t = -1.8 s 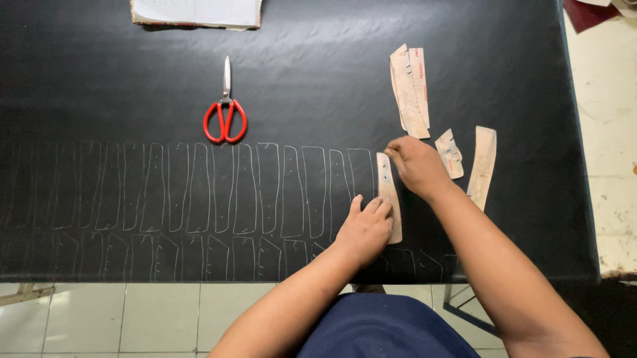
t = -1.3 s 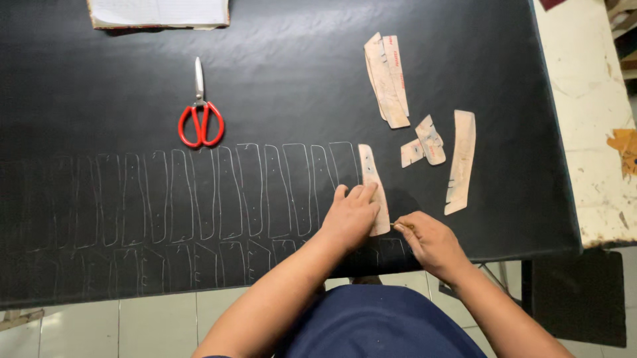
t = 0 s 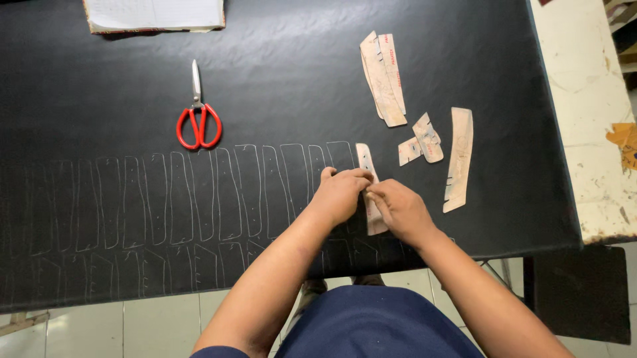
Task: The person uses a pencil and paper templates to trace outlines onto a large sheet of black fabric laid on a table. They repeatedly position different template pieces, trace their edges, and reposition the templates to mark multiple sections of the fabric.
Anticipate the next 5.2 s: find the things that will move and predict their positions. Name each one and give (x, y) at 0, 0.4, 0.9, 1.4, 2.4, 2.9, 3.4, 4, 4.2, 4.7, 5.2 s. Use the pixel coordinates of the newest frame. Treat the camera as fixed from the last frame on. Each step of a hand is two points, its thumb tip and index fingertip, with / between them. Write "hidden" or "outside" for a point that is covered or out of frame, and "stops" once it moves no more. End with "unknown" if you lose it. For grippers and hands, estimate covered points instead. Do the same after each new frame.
long tapered paper template: (371, 189) (373, 189) (373, 188) (371, 187) (365, 185) (374, 181) (376, 166) (425, 182) (435, 186) (397, 182) (389, 183)
thin yellow pencil: (370, 191) (382, 169) (377, 168) (372, 157) hidden hidden (409, 174) (451, 166) (462, 165) (419, 191) hidden
long curved notched paper template: (460, 159) (460, 159) (460, 159) (460, 159) (460, 159) (460, 159) (460, 159) (468, 142) (476, 150) stops
left hand: (353, 193)/(369, 189) (365, 205)/(368, 189) (363, 203)/(369, 188) (362, 206)/(368, 189) (320, 255)/(312, 244) (306, 236)/(299, 218) (342, 235)/(339, 212) (349, 223)/(345, 209) (349, 223)/(345, 208) (360, 222)/(352, 204) (395, 223)/(382, 187)
right hand: (371, 196)/(371, 191) (386, 170)/(385, 166) (378, 172)/(377, 168) (374, 160)/(372, 157) (369, 224)/(361, 197) (370, 205)/(388, 173) (395, 180)/(400, 179) (432, 174)/(429, 168) (444, 173)/(447, 162) (409, 210)/(412, 184) (403, 220)/(402, 183)

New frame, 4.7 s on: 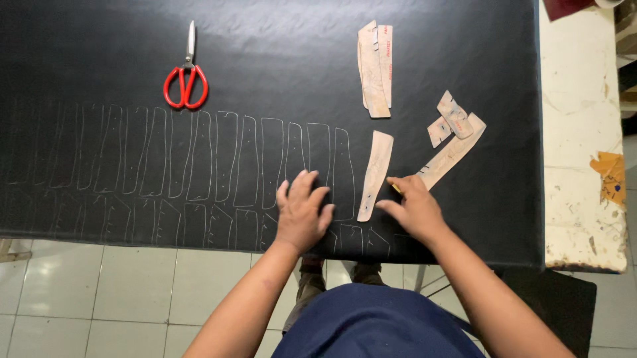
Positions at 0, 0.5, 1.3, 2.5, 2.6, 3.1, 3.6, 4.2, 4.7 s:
thin yellow pencil: (395, 187) hidden hidden hidden hidden hidden (359, 122) (371, 168) (382, 211)
left hand: (331, 207)/(326, 189) (364, 214)/(358, 176) (351, 195)/(358, 175) (374, 211)/(363, 180) (371, 208)/(364, 175) (370, 205)/(364, 185) (371, 203)/(368, 193) (363, 203)/(364, 199) (359, 201)/(366, 190)
right hand: (381, 205)/(390, 180) (374, 213)/(380, 177) (373, 211)/(379, 176) (372, 159)/(371, 156) (362, 165)/(365, 165) (355, 158)/(358, 156) (356, 123)/(358, 121) (381, 146)/(382, 143) (382, 213)/(381, 209)

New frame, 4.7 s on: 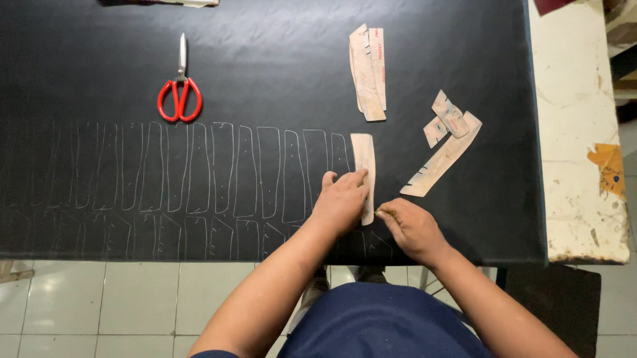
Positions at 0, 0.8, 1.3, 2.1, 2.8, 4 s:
long tapered paper template: (365, 177) (367, 177) (366, 176) (365, 178) (363, 170) (277, 162)
thin yellow pencil: (381, 213) (371, 227) (365, 182) (375, 201) (398, 194) (371, 166)
left hand: (358, 204)/(364, 193) (360, 198)/(367, 183) (348, 185)/(365, 183) (344, 186)/(365, 184) (371, 203)/(372, 181) (288, 204)/(280, 177)
right hand: (381, 216)/(380, 211) (368, 228)/(367, 223) (368, 187)/(367, 183) (376, 203)/(376, 198) (406, 187)/(400, 191) (381, 163)/(374, 167)

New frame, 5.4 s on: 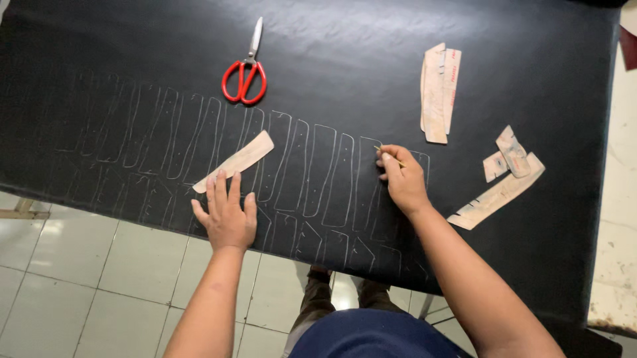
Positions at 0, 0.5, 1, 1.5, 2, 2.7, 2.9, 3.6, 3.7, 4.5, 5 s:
long tapered paper template: (235, 163) (236, 164) (237, 163) (230, 162) (194, 156) (195, 157) (196, 156) (197, 155) (198, 156) (278, 64) (278, 64)
thin yellow pencil: (389, 156) (384, 155) (356, 231) (358, 210) (342, 139) (308, 210) (306, 211) hidden hidden hidden hidden
left hand: (251, 196)/(235, 175) (251, 197)/(235, 174) (252, 197)/(235, 176) (242, 197)/(223, 176) (210, 191)/(189, 171) (209, 191)/(188, 171) (209, 191)/(188, 171) (203, 191)/(189, 172) (202, 191)/(191, 173) (338, 267)/(335, 238) (336, 259)/(326, 230)
right hand: (386, 155)/(381, 149) (387, 154)/(379, 152) (349, 230)/(343, 225) (352, 210)/(347, 206) (335, 136)/(331, 131) (302, 210)/(297, 207) (299, 211)/(296, 208) (366, 212)/(359, 207) (380, 215)/(375, 204) (546, 288)/(543, 295) (502, 340)/(506, 346)

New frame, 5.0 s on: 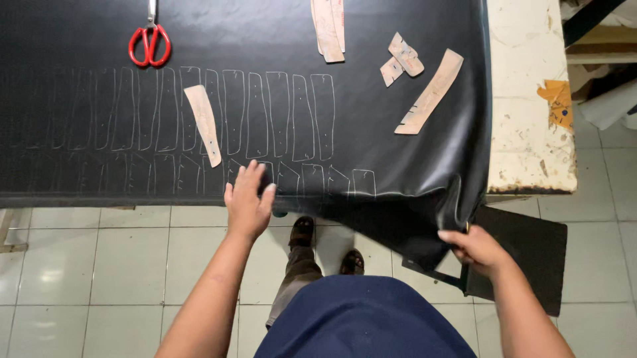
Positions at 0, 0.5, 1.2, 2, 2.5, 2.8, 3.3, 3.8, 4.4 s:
thin yellow pencil: hidden hidden hidden hidden hidden (430, 22) (382, 28) outside hidden
large black fabric sheet: (225, 68) (239, 90) (225, 88) (236, 56) (242, 57) (246, 55) (255, 52) (261, 50) (267, 65)
long curved notched paper template: (432, 93) (432, 93) (432, 93) hidden hidden hidden hidden hidden outside
left hand: (271, 186)/(258, 163) (201, 227)/(212, 229) (178, 230)/(183, 218) (112, 107)/(130, 103) (163, 136)/(113, 143) (297, 139)/(291, 114) (328, 109)/(324, 92) (349, 52)/(349, 15) (350, 84)/(341, 49)
right hand: (438, 227)/(445, 233) (500, 202)/(503, 208) (487, 151)/(481, 164) (475, 104)/(485, 122) (433, 121)/(454, 128) (418, 30)/(426, 15) (385, 32)/(382, 24) outside (394, 9)/outside

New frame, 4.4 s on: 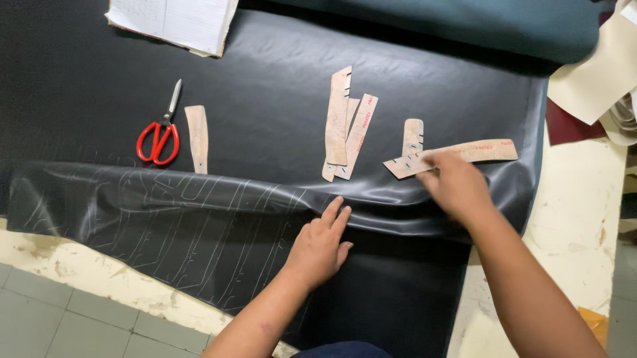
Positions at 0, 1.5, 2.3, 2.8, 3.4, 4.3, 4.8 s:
thin yellow pencil: hidden (480, 197) (410, 90) (385, 194) (355, 320) (353, 334) (343, 343)
large black fabric sheet: (274, 179) (274, 179) (274, 179) (274, 179) (252, 185) (249, 183) (240, 191)
small notched paper template with rounded end: (413, 137) (413, 137) (401, 109) (383, 217) (340, 306) (336, 318) (328, 323)
small notched paper template with square end: (404, 166) (433, 175) (349, 128) (349, 128) (349, 128) hidden hidden
left hand: (348, 248)/(347, 209) (331, 284)/(329, 251) (331, 281)/(330, 248) (329, 283)/(326, 247) (287, 298)/(300, 276) (292, 311)/(306, 283) (298, 337)/(313, 308)
right hand: (418, 178)/(425, 161) (448, 193)/(445, 194) (389, 122)/(412, 77) (399, 230)/(402, 226) (340, 320)/(351, 319) (343, 336)/(350, 328) (330, 342)/(338, 330)

